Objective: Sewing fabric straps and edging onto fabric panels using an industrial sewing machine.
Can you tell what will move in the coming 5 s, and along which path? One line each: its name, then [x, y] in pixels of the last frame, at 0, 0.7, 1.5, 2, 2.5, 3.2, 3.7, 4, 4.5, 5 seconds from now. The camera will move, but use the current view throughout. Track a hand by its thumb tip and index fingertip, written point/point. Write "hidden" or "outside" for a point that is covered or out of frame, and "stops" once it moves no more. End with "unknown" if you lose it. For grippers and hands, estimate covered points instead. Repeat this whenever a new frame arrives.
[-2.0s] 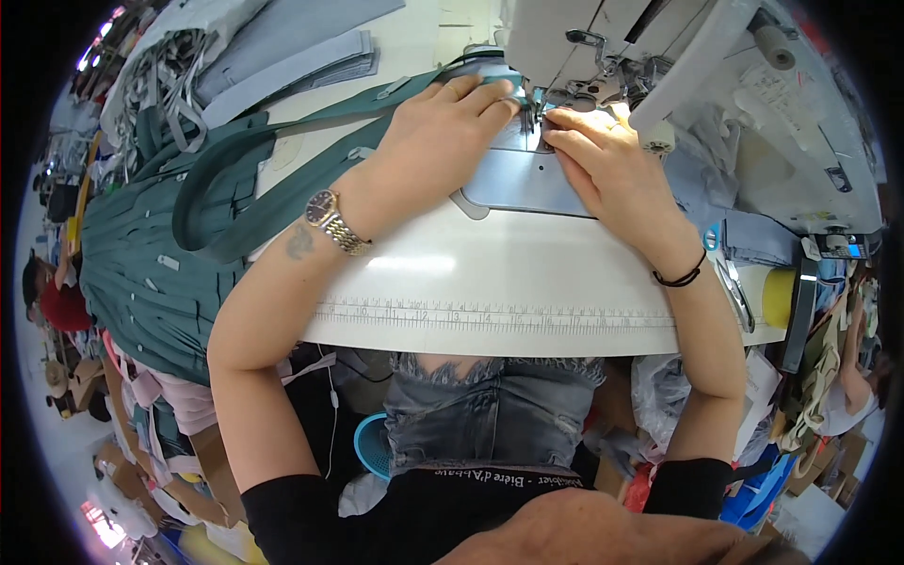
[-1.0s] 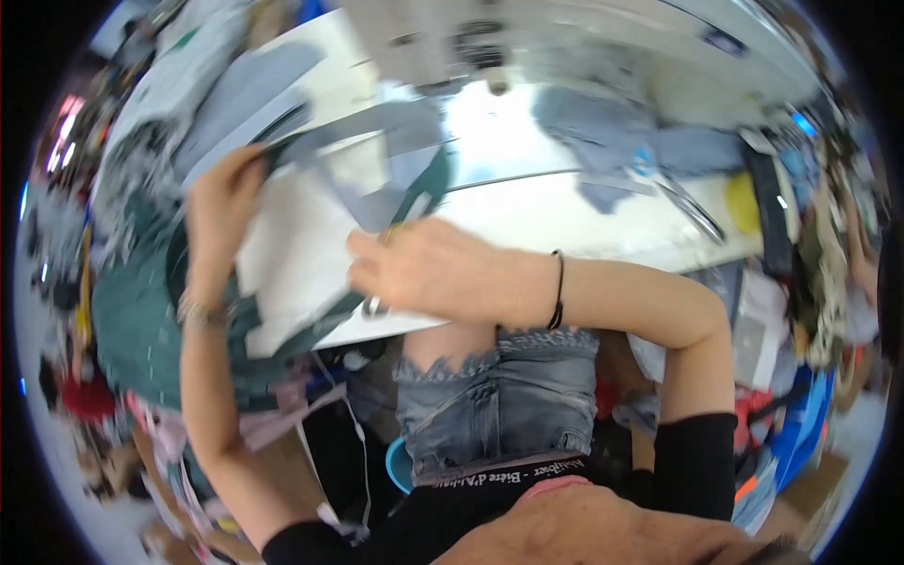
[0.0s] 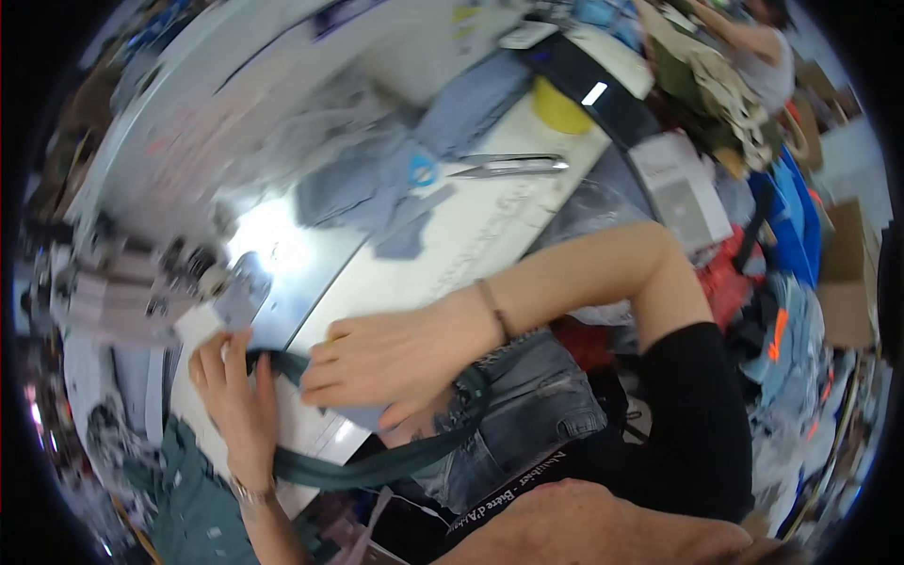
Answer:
green zipper loop with grey-blue panel: [353, 424] [328, 415] [328, 398] [326, 399] [301, 376] [305, 378] [304, 378] [295, 375] stops
left hand: [252, 358]/[244, 332] [275, 350]/[241, 308] [270, 325]/[254, 295] [283, 328]/[262, 291] [299, 324]/[271, 296] [291, 318]/[275, 287] [291, 319]/[275, 286] [292, 322]/[273, 291] [274, 312]/[270, 283] [275, 321]/[278, 289]
right hand: [388, 418]/[329, 400] [352, 397]/[292, 364] [346, 366]/[317, 335] [348, 366]/[313, 342] [333, 312]/[311, 316] [348, 331]/[312, 336] [344, 332]/[312, 331] [355, 357]/[317, 365] [352, 352]/[315, 362] [341, 340]/[308, 343]

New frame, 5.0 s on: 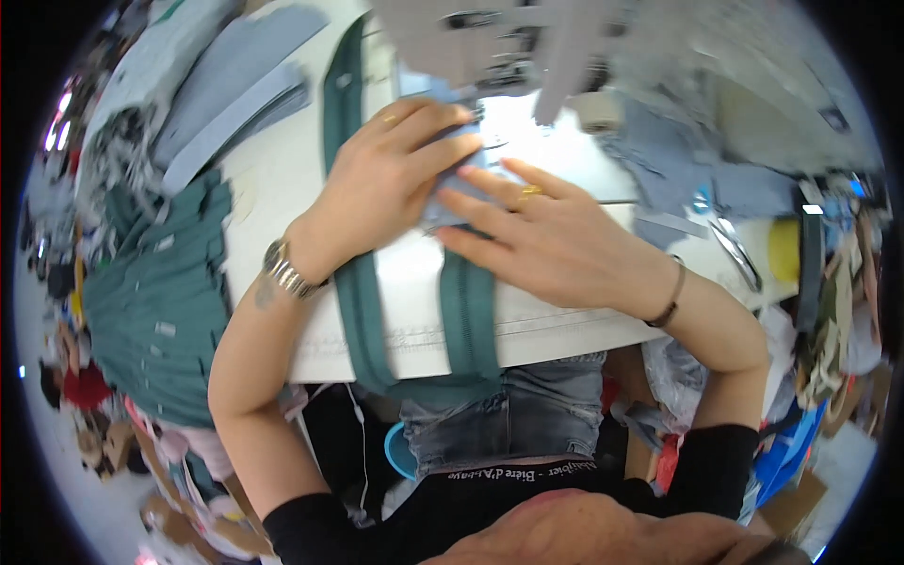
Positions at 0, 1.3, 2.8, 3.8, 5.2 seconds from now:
left hand: [431, 167]/[475, 143] [437, 147]/[471, 126] [444, 161]/[474, 138] [435, 174]/[457, 147] [448, 140]/[456, 104]
right hand: [496, 245]/[459, 220] [626, 128]/[629, 116] [558, 139]/[575, 134] [507, 222]/[489, 205] [509, 217]/[475, 161]

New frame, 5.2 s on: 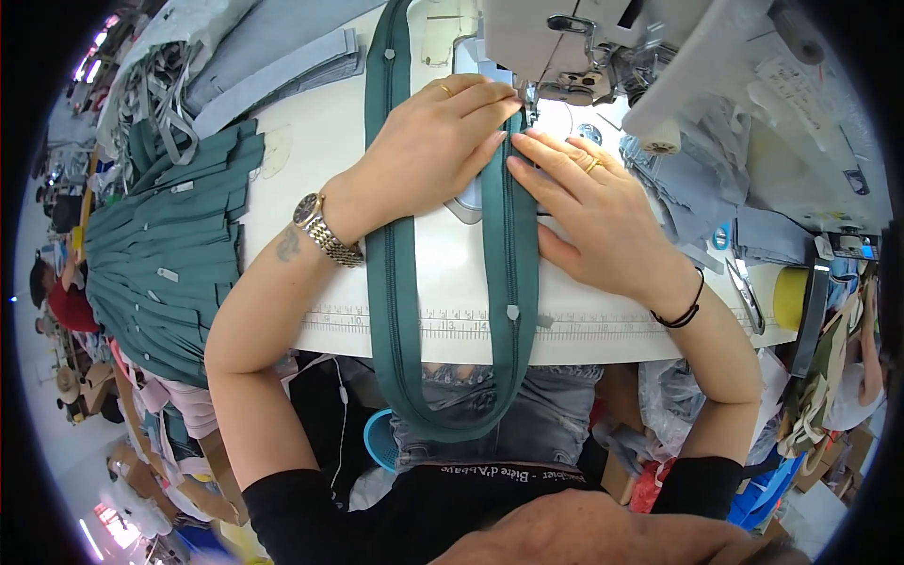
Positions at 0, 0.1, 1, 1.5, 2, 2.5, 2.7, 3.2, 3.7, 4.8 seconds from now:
green zipper loop with grey-blue panel: [452, 233] [455, 233] [404, 253] [505, 170] [513, 203] [467, 303] [473, 295] [456, 232] [455, 219] [443, 219]
left hand: [494, 136]/[508, 103] [499, 136]/[511, 102] [421, 307]/[467, 279] [383, 239]/[438, 207] [349, 202]/[404, 174] [421, 210]/[462, 174] [446, 276]/[486, 236] [474, 190]/[485, 141] [488, 203]/[515, 132] [491, 205]/[510, 151]
right hand: [538, 222]/[517, 161] [539, 221]/[519, 160] [318, 283]/[134, 299] [665, 290]/[736, 264] unknown

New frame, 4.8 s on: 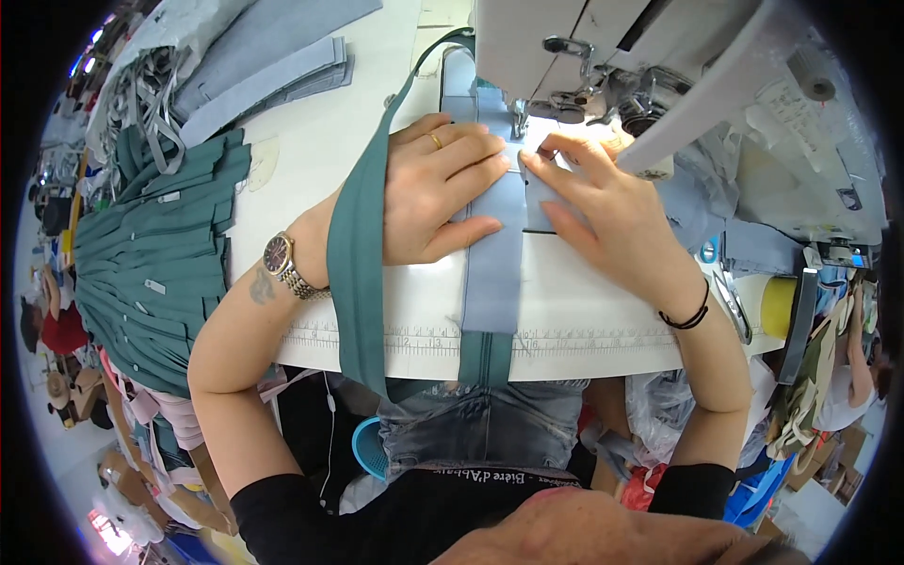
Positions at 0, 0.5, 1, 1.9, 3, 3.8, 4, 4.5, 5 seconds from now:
green zipper loop with grey-blue panel: [435, 233] [439, 222] [432, 218] [451, 250] [394, 115] hidden hidden hidden hidden
left hand: [484, 220]/[504, 166] [492, 174]/[500, 126] [482, 210]/[498, 183] [464, 150]/[481, 118] [357, 37]/[361, 16] [377, 59]/[382, 48] [354, 34]/[363, 22] [475, 203]/[519, 188] [722, 252]/[733, 246]
right hand: [554, 207]/[529, 163] [543, 278]/[519, 262] [545, 245]/[516, 201] [509, 233]/[503, 181] [474, 225]/[461, 188] [483, 213]/[480, 171] [515, 244]/[512, 222] [746, 270]/[757, 246] [737, 260]/[750, 246]

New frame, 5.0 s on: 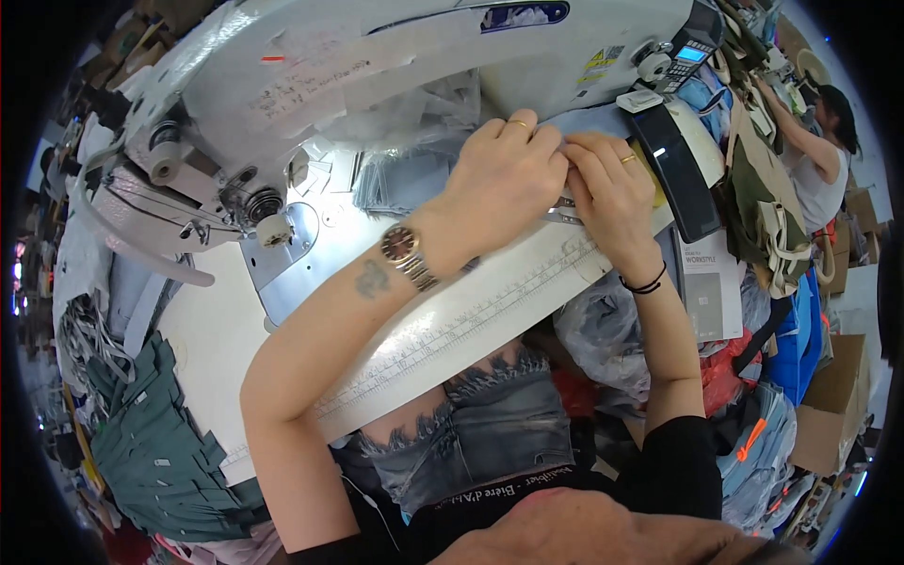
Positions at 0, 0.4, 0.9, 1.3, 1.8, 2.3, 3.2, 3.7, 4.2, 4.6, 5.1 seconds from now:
grey-blue lining strip: [582, 130] [393, 303] [277, 315] [278, 297] [278, 297] [260, 294] [261, 315] [257, 313] [247, 316] [244, 329] [244, 329]
small grey fabric tab: hidden hidden [450, 221] [427, 195] [295, 315] [295, 292] [293, 262] [293, 259] [285, 263] [276, 283] [276, 283]
left hand: [541, 178]/[544, 165] [293, 360]/[300, 331] [293, 332]/[304, 305] [404, 226]/[407, 211] [275, 323]/[276, 327] [282, 286]/[279, 276] [300, 288]/[301, 263] [304, 288]/[304, 262] [303, 286]/[305, 258] [329, 310]/[326, 286] [164, 401]/[156, 388]
right hand: [574, 170]/[569, 149] [580, 167]/[568, 136] [451, 213]/[438, 185] [451, 212]/[442, 188] [387, 290]/[365, 249] [353, 339]/[311, 284] [353, 299]/[326, 267] [348, 299]/[325, 265] [356, 253]/[328, 240] [369, 238]/[337, 236] [362, 233]/[337, 230]

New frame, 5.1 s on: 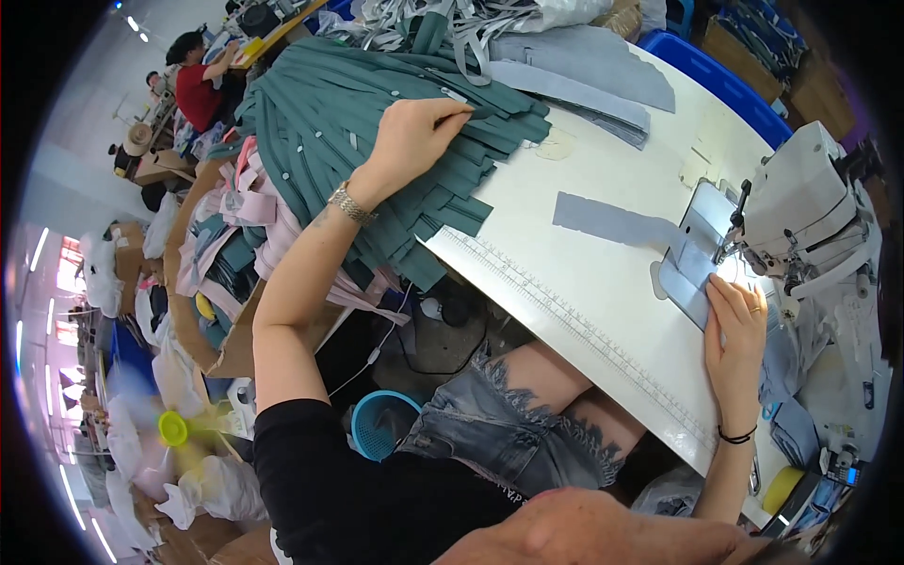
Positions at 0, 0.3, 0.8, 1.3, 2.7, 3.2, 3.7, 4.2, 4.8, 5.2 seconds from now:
green zipper strip: [395, 120] [453, 181] [652, 196] [652, 189] [618, 175] [618, 175] [618, 175] [618, 175] [615, 171] [614, 167]
light grey-blue fabric strip: [569, 88] [569, 88] [569, 88] [569, 88] [566, 89] [641, 145] [649, 224] [650, 228] [657, 219] [659, 216]
left hand: [456, 123]/[465, 110] [572, 341]/[594, 325] [695, 261]/[693, 250] [687, 254]/[674, 242] [596, 109]/[601, 101] [662, 197]/[680, 196] [670, 275]/[696, 275] [662, 274]/[694, 277] [655, 270]/[686, 270] [650, 265]/[689, 263]
right hand: [716, 310]/[713, 288] [718, 316]/[717, 293] [702, 316]/[701, 295] [700, 320]/[701, 294] [702, 317]/[701, 288] [702, 319]/[702, 288] [699, 323]/[700, 293] [705, 320]/[703, 298] [707, 322]/[705, 293] [708, 309]/[706, 289]

